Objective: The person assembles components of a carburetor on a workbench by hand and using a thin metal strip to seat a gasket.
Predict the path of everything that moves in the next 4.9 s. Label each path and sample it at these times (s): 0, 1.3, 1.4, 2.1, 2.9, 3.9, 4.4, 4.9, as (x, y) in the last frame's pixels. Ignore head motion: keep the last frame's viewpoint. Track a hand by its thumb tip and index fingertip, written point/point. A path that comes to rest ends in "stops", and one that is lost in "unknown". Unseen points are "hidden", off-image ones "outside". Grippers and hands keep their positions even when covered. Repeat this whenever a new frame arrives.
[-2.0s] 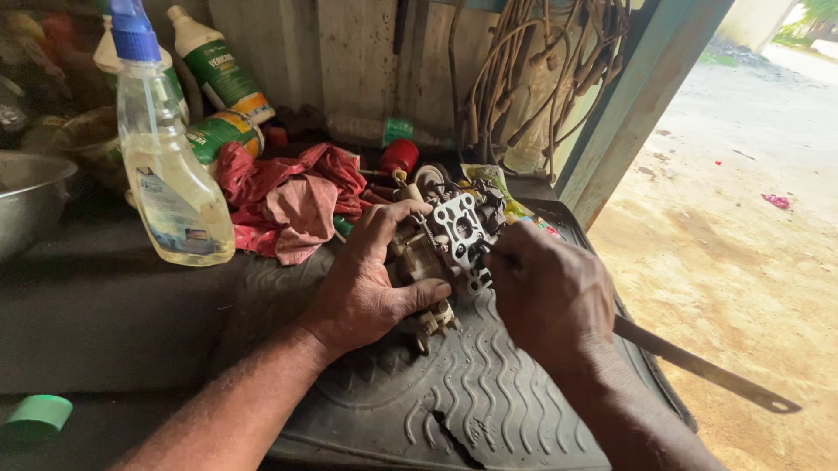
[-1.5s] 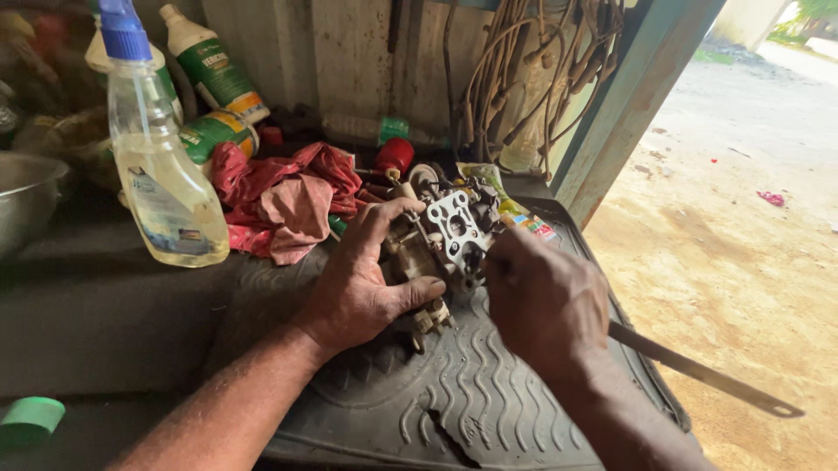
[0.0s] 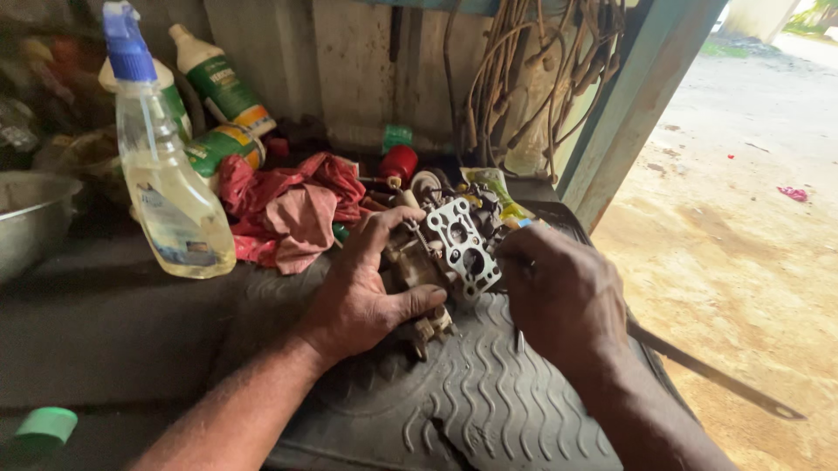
metal carburetor: (449, 254) (436, 253) (438, 251) (434, 247) (444, 252) (436, 254) (441, 252) (435, 251)
thin flat metal strip: (651, 340) (665, 388) (661, 382) (656, 378) (691, 369) (671, 390) (683, 364) (674, 365)
left hand: (443, 299)/(420, 213) (441, 299)/(417, 210) (445, 298)/(419, 212) (441, 296)/(415, 208) (438, 297)/(420, 211) (430, 295)/(414, 209) (430, 295)/(394, 198) (354, 220)/(339, 180)
right hand: (503, 254)/(503, 251) (472, 277)/(475, 258) (479, 289)/(488, 273) (475, 266)/(478, 249) (505, 275)/(515, 266) (509, 248)/(513, 231) (535, 254)/(546, 230) (525, 238)/(527, 191)

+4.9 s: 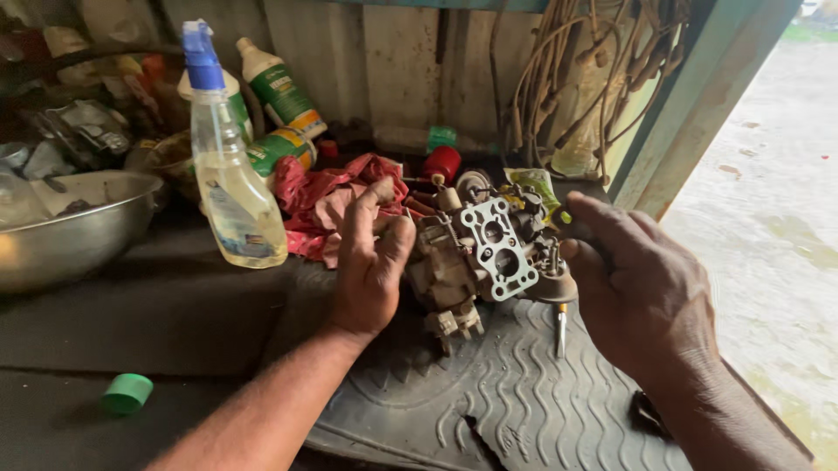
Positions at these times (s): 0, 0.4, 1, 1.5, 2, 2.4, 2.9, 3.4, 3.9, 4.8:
metal carburetor: (479, 258) (479, 258) (482, 255) (484, 254) (472, 254) (494, 263) (501, 264) (501, 272) (492, 275) (486, 274)
thin flat metal strip: (740, 389) (693, 365) (624, 353) (580, 260) (558, 277) (693, 278) (652, 231) (718, 301) (693, 314) (680, 369)
left hand: (402, 225)/(389, 187) (443, 248)/(412, 184) (473, 258)/(446, 206) (477, 252)/(435, 207) (450, 238)/(428, 199) (500, 264)/(443, 235) (516, 288)/(458, 248) (469, 253)/(447, 221) (467, 248)/(466, 249) (504, 300)/(477, 226)
right hand: (573, 246)/(576, 199) (496, 312)/(508, 251) (456, 351)/(464, 336) (565, 269)/(572, 253) (539, 301)/(556, 284) (813, 217)/(751, 201) (701, 209)/(670, 209) (576, 246)/(570, 203) (511, 290)/(510, 255) (509, 271)/(507, 240)

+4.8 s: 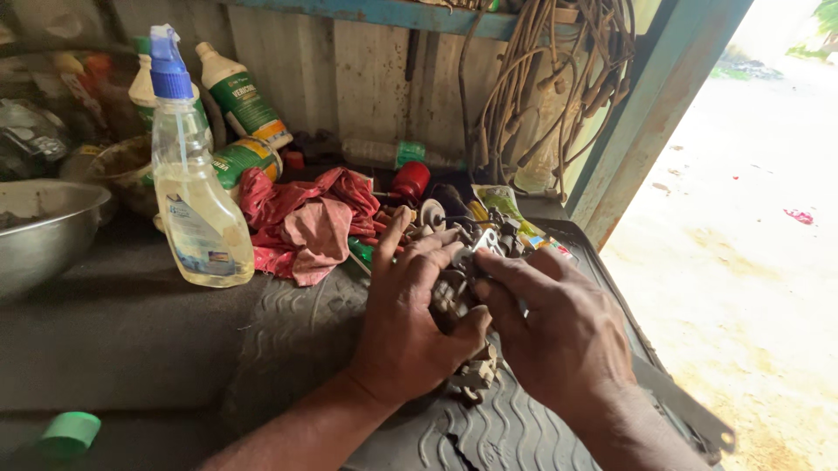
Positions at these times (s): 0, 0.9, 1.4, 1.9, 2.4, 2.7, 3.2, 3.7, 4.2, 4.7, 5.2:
thin flat metal strip: (649, 379) (665, 387) (661, 386) (672, 398) (680, 410) (684, 403) (677, 404) (671, 406) (669, 420) (675, 427) hidden
right hand: (487, 287)/(485, 257) (512, 273)/(514, 242) (501, 302)/(505, 270) (502, 300)/(499, 273) (502, 293)/(499, 268) (511, 295)/(506, 269) (502, 294)/(501, 277) (499, 291)/(497, 265) (498, 287)/(494, 270) (501, 280)/(498, 265) (499, 278)/(496, 267)

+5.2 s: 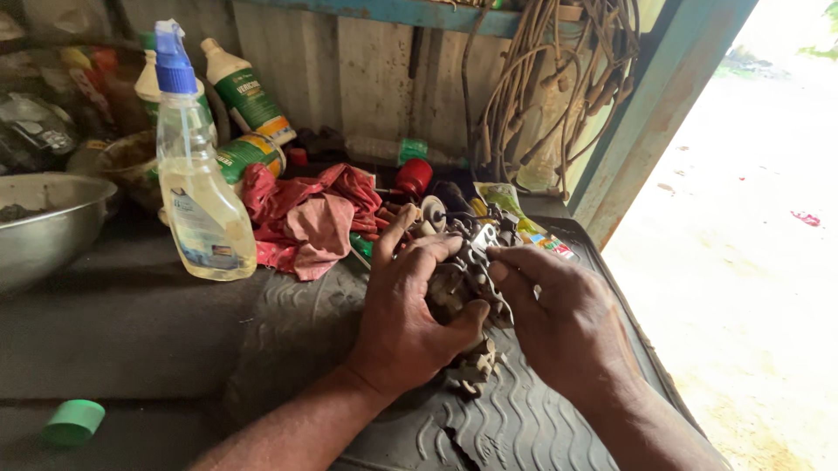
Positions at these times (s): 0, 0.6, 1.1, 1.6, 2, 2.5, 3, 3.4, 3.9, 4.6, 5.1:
right hand: (497, 269)/(495, 258) (495, 264)/(494, 250) (498, 262)/(494, 248) (508, 258)/(508, 244) (498, 272)/(496, 255) (499, 272)/(498, 251) (505, 270)/(500, 254) (503, 266)/(499, 251) (509, 270)/(503, 258) (506, 258)/(505, 244) (510, 276)/(509, 255)

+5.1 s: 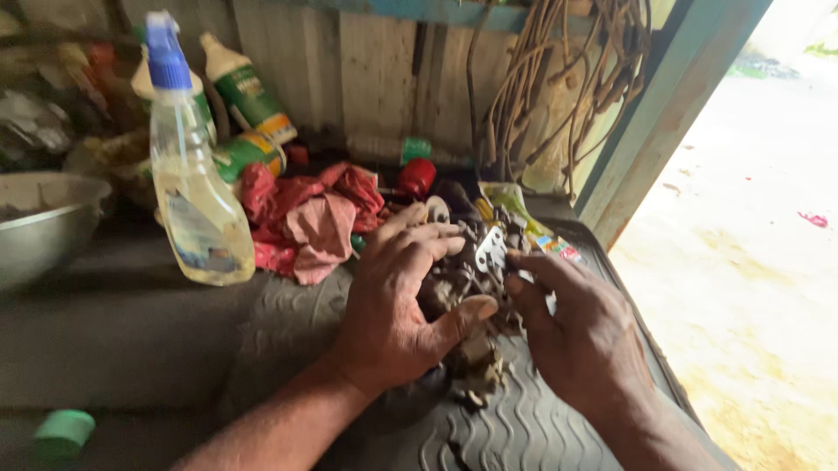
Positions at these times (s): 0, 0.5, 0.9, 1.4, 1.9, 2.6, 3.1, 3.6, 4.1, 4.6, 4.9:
metal carburetor: (471, 285) (476, 273) (480, 276) (485, 275) (482, 277) (478, 277) (478, 278) (478, 277) (477, 277) (477, 279) (484, 281)
thin flat metal strip: (678, 412) (673, 376) (665, 377) (655, 359) (640, 350) (642, 345) (640, 344) (641, 343) (640, 344) (640, 347) (669, 360)
right hand: (516, 277)/(515, 256) (526, 271)/(524, 247) (517, 257)/(513, 233) (516, 259)/(521, 228) (511, 253)/(519, 223) (507, 251)/(516, 220) (506, 251)/(516, 221) (506, 253)/(514, 224) (504, 253)/(513, 221) (504, 259)/(515, 229) (541, 252)/(551, 222)

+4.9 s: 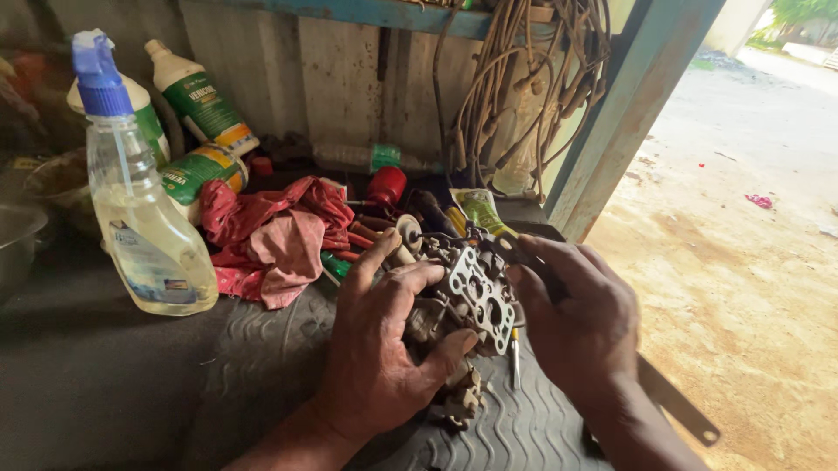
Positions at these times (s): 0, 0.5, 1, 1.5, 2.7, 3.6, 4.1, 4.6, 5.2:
thin flat metal strip: (648, 378) (705, 379) (675, 386) (671, 384) (655, 407) (692, 384) (712, 371) (686, 383) (682, 384)
left hand: (467, 341)/(434, 267) (489, 367)/(441, 260) (480, 356)/(445, 262) (478, 350)/(443, 261) (475, 348)/(440, 260) (473, 353)/(440, 263) (476, 360)/(442, 261) stops
right hand: (517, 271)/(526, 239) (515, 300)/(524, 283) (500, 301)/(507, 281) (494, 299)/(502, 276) (481, 277)/(484, 260) (483, 271)/(487, 260) (515, 322)/(522, 302) (495, 326)/(495, 301) (497, 323)/(501, 301)

